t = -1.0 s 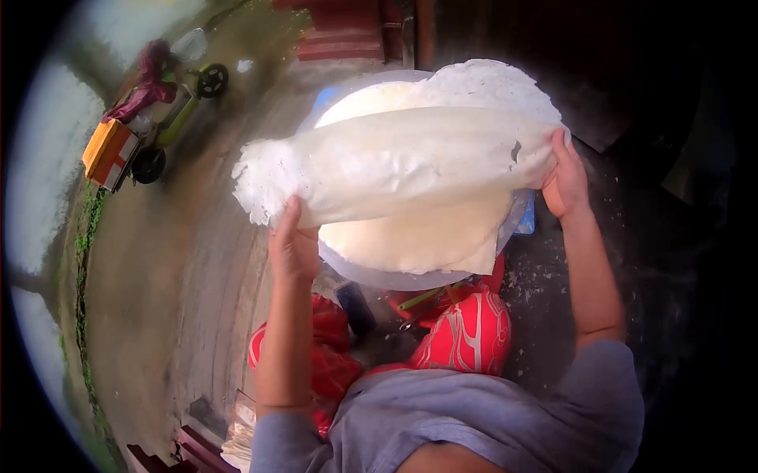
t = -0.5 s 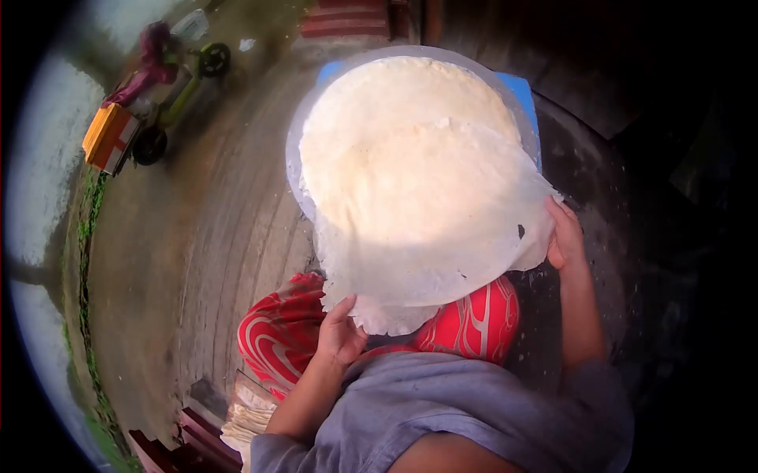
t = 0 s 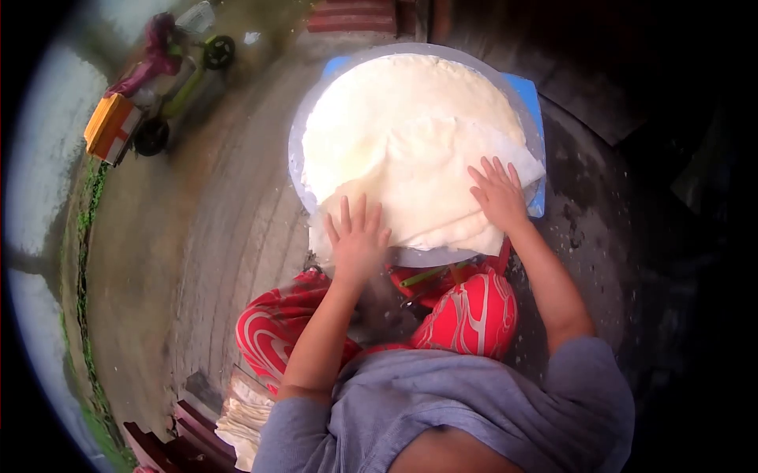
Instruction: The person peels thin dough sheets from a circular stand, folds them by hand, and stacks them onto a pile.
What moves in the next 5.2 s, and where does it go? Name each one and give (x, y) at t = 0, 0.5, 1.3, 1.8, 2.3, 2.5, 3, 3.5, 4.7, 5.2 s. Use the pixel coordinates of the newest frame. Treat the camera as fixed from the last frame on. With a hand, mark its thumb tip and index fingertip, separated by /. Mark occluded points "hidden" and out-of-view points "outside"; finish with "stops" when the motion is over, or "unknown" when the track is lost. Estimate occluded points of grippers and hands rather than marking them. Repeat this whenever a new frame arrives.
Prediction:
thin white dough sheet: (420, 189) (429, 188) (391, 195) (387, 195) (425, 187) (424, 184) (422, 181) (422, 185) outside (243, 465)
left hand: (381, 229)/(371, 204) (438, 232)/(425, 199) (393, 258)/(370, 236) (327, 241)/(319, 239) (444, 215)/(440, 197) (425, 215)/(416, 190) (418, 195)/(403, 168) (405, 241)/(403, 224) outside outside
right hand: (476, 187)/(471, 168) (529, 181)/(531, 194) (427, 185)/(426, 167) (421, 182)/(425, 158) (454, 184)/(452, 162) (456, 186)/(449, 156) (437, 210)/(435, 185) (456, 183)/(466, 168) (185, 472)/(174, 455) (245, 453)/(233, 440)

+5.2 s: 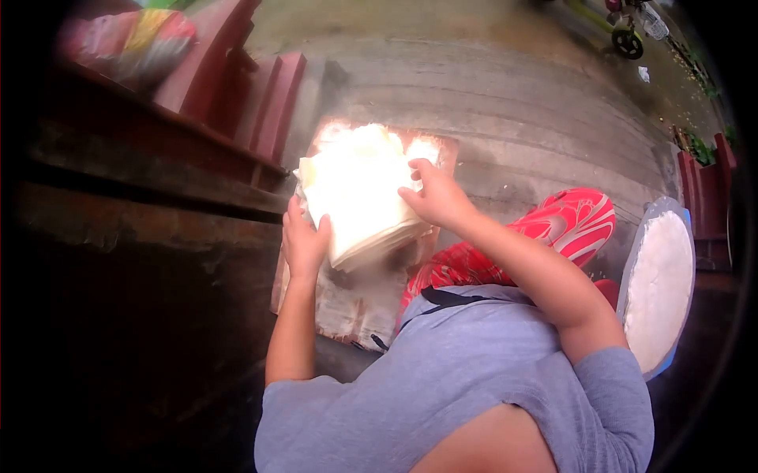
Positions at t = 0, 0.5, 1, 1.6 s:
thin white dough sheet: (359, 189) (383, 193) (475, 195) (475, 195)
left hand: (322, 216)/(311, 198) (373, 164)/(375, 141) (443, 165)/(456, 148) (637, 272)/(648, 272)
right hand: (401, 195)/(408, 169) (389, 275)/(368, 243) (640, 265)/(641, 261) (634, 307)/(635, 305)

